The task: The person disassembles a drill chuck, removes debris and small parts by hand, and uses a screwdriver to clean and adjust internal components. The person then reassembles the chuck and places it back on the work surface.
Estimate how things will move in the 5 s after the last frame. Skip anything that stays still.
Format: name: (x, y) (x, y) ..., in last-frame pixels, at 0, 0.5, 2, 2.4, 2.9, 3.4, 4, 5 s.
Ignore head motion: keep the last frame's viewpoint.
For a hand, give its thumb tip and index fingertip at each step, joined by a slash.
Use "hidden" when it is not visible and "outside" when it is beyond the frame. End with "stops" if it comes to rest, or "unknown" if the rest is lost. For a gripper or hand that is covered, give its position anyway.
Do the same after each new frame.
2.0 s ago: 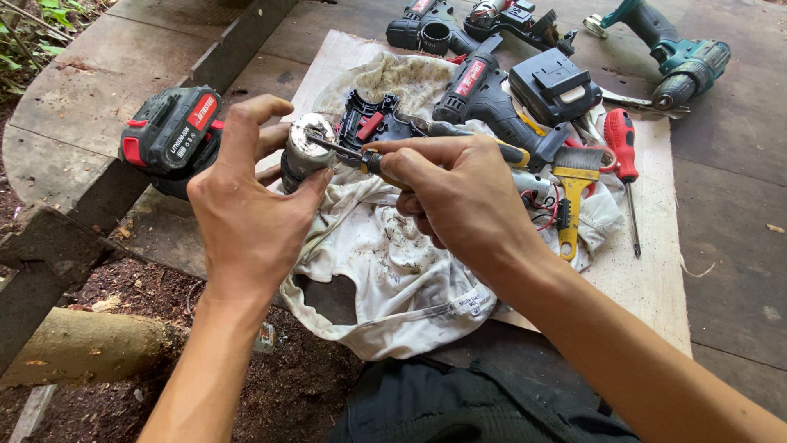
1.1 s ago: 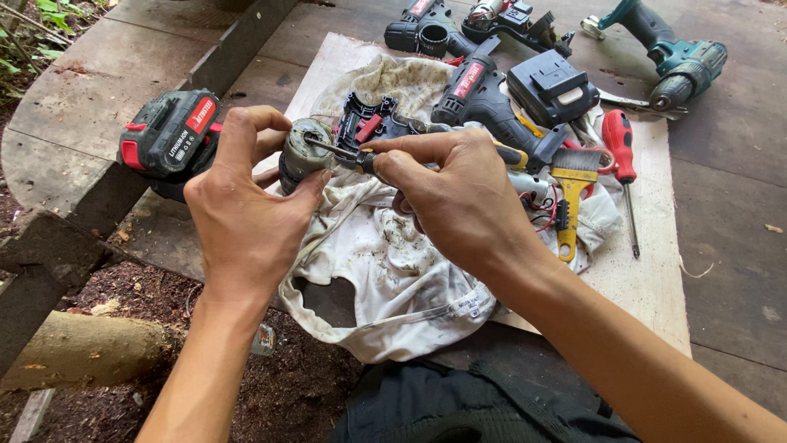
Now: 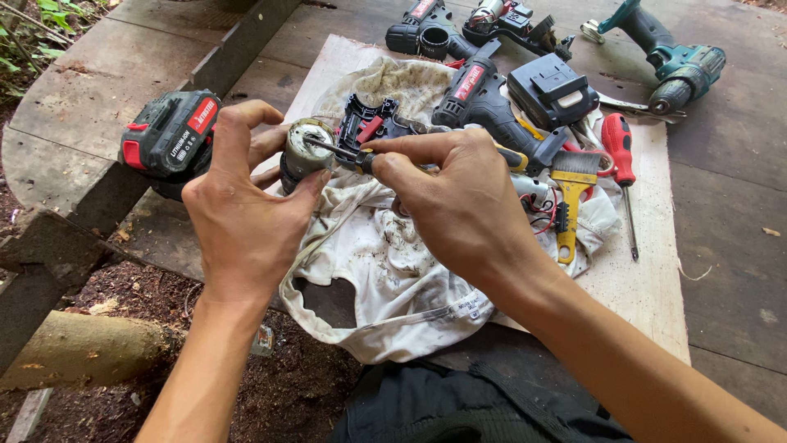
cylindrical drill chuck and gearbox assembly: (305, 154) (309, 154) (283, 147) (284, 147) (287, 145) (287, 145) (292, 147) (305, 154)
small yellow and black screwdriver: (374, 161) (377, 159) (333, 153) (335, 150) (346, 149) (351, 152) (353, 155) (361, 160)
thin round metal washer plate: (311, 138) (316, 141) (282, 127) (282, 127) (287, 131) (287, 131) (292, 132) (309, 138)
left hand: (325, 164)/(277, 123) (331, 162)/(277, 114) (303, 149)/(268, 118) (306, 148)/(267, 119) (314, 144)/(265, 121) (306, 153)/(268, 130) (311, 156)/(282, 124) (326, 161)/(308, 118)
right hand: (380, 160)/(367, 152) (386, 165)/(376, 146) (335, 152)/(326, 132) (332, 145)/(328, 133) (348, 141)/(338, 136) (360, 139)/(348, 157) (362, 139)/(356, 175) (371, 154)/(356, 151)

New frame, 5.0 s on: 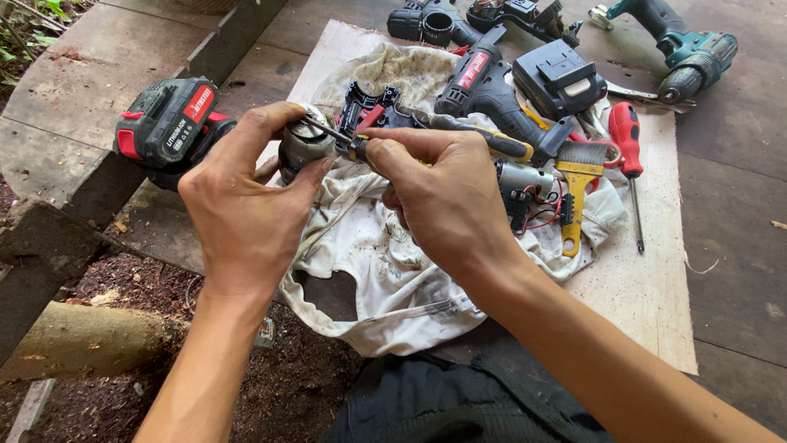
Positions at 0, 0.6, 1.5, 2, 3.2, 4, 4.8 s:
small yellow and black screwdriver: (363, 150) (393, 143) (382, 216) stops
left hand: (326, 151)/(307, 106) (322, 145)/(255, 77) (326, 151)/(256, 81) (326, 151)/(257, 84) (318, 147)/(249, 82) (321, 147)/(249, 85) (340, 160)/(269, 90)
right hand: (373, 143)/(357, 140) (391, 148)/(380, 129) (320, 104)/(319, 95) (315, 108)/(326, 103) (305, 144)/(300, 99) (315, 134)/(312, 110) (323, 140)/(332, 131)

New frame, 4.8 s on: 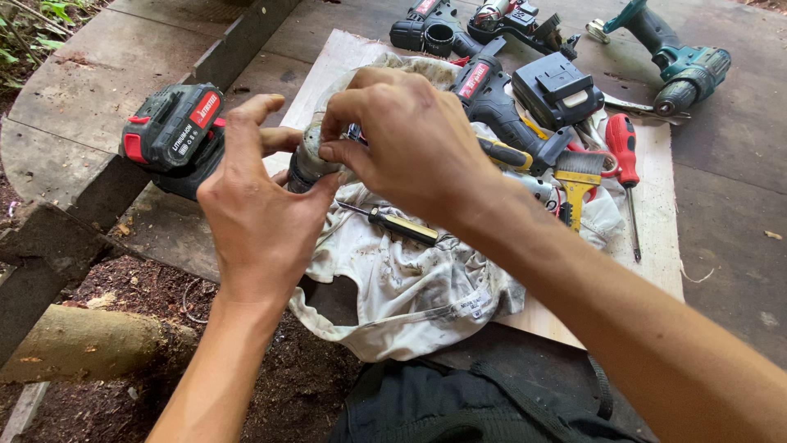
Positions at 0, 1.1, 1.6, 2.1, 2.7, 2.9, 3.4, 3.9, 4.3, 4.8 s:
cylindrical drill chuck and gearbox assembly: (311, 158) (322, 161) (294, 139) (275, 147) (289, 144) (296, 148) stops
small yellow and black screwdriver: (392, 223) (392, 223) (392, 223) (383, 217) (355, 141) (357, 139) (357, 142) (364, 139) (372, 152) (372, 153)
thin round metal washer plate: (317, 138) (332, 145) (295, 126) (268, 127) (288, 129) (298, 135) (300, 136) stops
left hand: (343, 167)/(277, 98) (351, 163)/(303, 104) (317, 140)/(259, 101) (299, 150)/(228, 112) (316, 152)/(256, 108) (322, 154)/(263, 108) (322, 158)/(269, 109) (328, 165)/(270, 113) (329, 159)/(288, 115) (327, 162)/(279, 118)
right hand: (328, 147)/(336, 139) (349, 140)/(365, 138) (367, 141)/(365, 138) (396, 219)/(408, 209) (345, 136)/(336, 116) (346, 136)/(336, 113) (348, 140)/(340, 115) (376, 132)/(355, 123) (387, 142)/(372, 141) (384, 135)/(366, 133)

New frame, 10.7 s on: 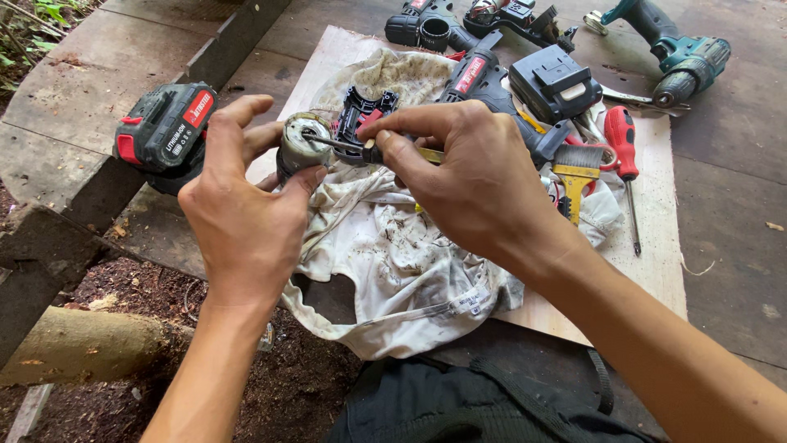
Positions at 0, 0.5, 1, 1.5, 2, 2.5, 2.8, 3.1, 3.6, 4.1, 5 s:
cylindrical drill chuck and gearbox assembly: (303, 148) (305, 146) (301, 148) (301, 146) (308, 152) (309, 152) (302, 150) (294, 143) (296, 153) (275, 142) (265, 144)
small yellow and black screwdriver: (375, 150) (363, 132) (361, 141) (370, 138) (383, 115) (392, 119) (391, 122) (400, 203) (391, 240) stops
left hand: (320, 159)/(266, 96) (326, 157)/(264, 95) (321, 149)/(261, 98) (325, 156)/(269, 93) (327, 166)/(298, 116) (320, 169)/(306, 125) (317, 159)/(302, 109) (317, 155)/(278, 87) (318, 165)/(259, 103) (301, 158)/(240, 106) (292, 154)/(226, 105)
right hand: (385, 139)/(372, 133) (341, 127)/(342, 103) (341, 132)/(336, 110) (366, 141)/(362, 122) (382, 129)/(377, 107) (383, 130)/(378, 103) (370, 127)/(368, 106) (382, 206)/(397, 203) (372, 139)/(376, 140) (323, 139)/(323, 128) (315, 153)/(322, 135)

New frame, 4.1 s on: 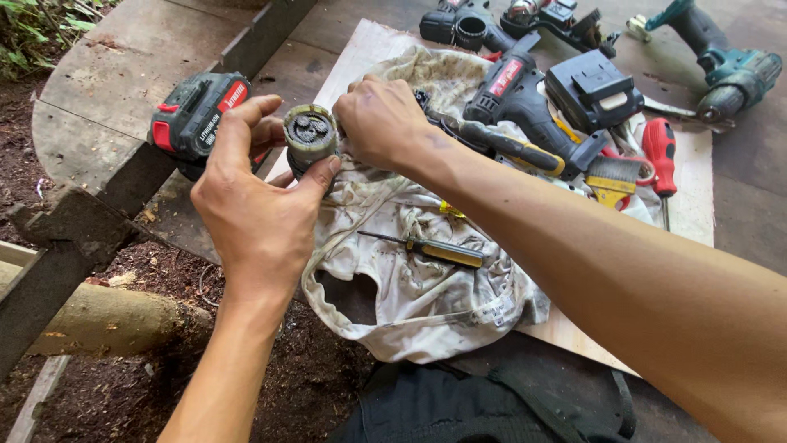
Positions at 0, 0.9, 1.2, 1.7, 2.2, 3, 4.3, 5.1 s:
cylindrical drill chuck and gearbox assembly: (312, 141) (303, 142) (294, 140) (291, 142) (307, 141) (336, 143) (318, 140) (324, 145)
thin round metal washer plate: hidden hidden hidden hidden (317, 87) (340, 125) (318, 122) (327, 129)
left hand: (336, 158)/(281, 104) (328, 154)/(267, 102) (322, 156)/(256, 103) (317, 157)/(250, 103) (332, 154)/(271, 101) (362, 161)/(305, 103) (344, 152)/(311, 113) (352, 156)/(317, 116)
right hand: (353, 137)/(353, 125) (343, 150)/(351, 132) (340, 124)/(344, 105) (340, 81)/(344, 74) (348, 89)/(345, 78) (365, 116)/(359, 114) (353, 127)/(348, 112) (359, 130)/(356, 117)

